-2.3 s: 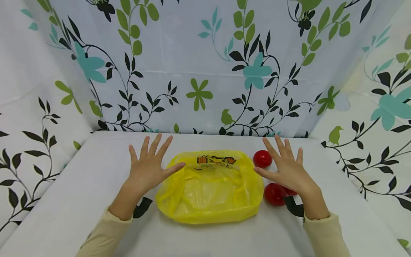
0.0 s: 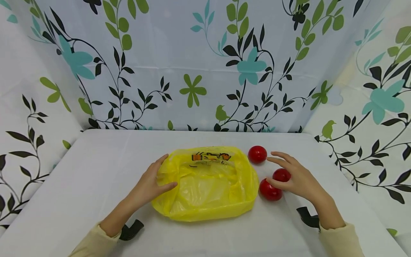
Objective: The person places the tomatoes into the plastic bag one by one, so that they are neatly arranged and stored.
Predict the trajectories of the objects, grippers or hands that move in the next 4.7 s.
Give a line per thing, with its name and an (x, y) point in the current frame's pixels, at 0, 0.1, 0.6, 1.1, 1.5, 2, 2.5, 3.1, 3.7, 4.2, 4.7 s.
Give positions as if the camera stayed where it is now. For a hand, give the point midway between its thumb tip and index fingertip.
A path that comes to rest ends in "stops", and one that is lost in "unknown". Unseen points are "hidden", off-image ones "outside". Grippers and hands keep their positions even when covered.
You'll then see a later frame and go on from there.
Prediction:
red tomato: (282, 178) (282, 178) (282, 178) (282, 178) (283, 178) (283, 178) (283, 178) (286, 178) (293, 176) stops
right hand: (263, 170) (265, 172) (276, 174) (278, 176) (277, 178) (276, 178) (277, 179) (279, 178) (284, 175) stops

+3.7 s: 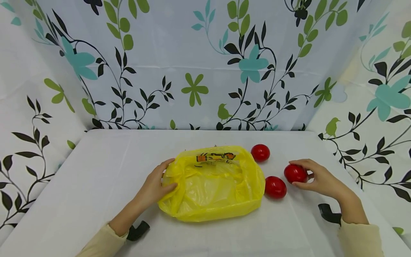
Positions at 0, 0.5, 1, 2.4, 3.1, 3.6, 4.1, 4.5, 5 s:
red tomato: (295, 174) (296, 172) (293, 172) (282, 174) (272, 173) (262, 170) (252, 169) (244, 172) (235, 175)
right hand: (287, 174) (287, 173) (285, 172) (274, 175) (264, 175) (255, 173) (247, 172) (238, 175) (229, 179)

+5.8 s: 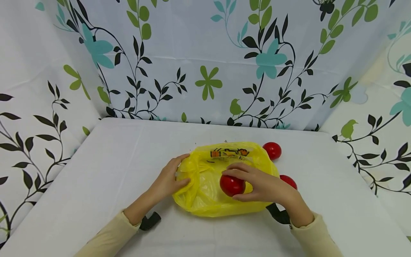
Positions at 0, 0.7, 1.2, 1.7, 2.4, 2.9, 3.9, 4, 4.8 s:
red tomato: (232, 184) (229, 191) stops
right hand: (225, 187) (221, 194) (218, 196) (219, 196) (227, 190) (244, 183) (276, 178) (276, 179) (275, 186)

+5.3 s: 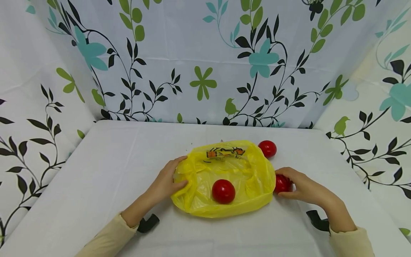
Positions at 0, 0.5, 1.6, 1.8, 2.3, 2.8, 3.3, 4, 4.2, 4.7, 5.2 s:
red tomato: (283, 183) (287, 183) (287, 176) (284, 173) (270, 170) (249, 174) (231, 172) (213, 175) (207, 179) (202, 187) (202, 190)
right hand: (271, 185) (278, 184) (276, 179) (274, 176) (261, 173) (243, 178) (222, 175) (205, 178) (198, 181) (193, 189) (192, 191)

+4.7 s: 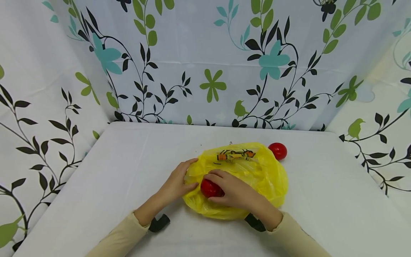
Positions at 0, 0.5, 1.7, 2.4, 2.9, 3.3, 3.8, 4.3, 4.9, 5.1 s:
right hand: (203, 189) (202, 191) (213, 183) (246, 160) (261, 148) (270, 143) (272, 146) stops

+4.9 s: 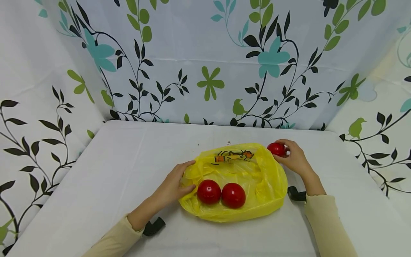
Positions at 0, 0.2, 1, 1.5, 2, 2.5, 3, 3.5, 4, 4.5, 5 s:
red tomato: (276, 151) (277, 150) (280, 148) (279, 143) (270, 146) (261, 150) (249, 157) (235, 165) (227, 172) (224, 172) (224, 172)
right hand: (271, 149) (271, 149) (274, 145) (274, 142) (265, 145) (257, 151) (244, 158) (230, 166) (222, 172) (218, 171) (218, 173)

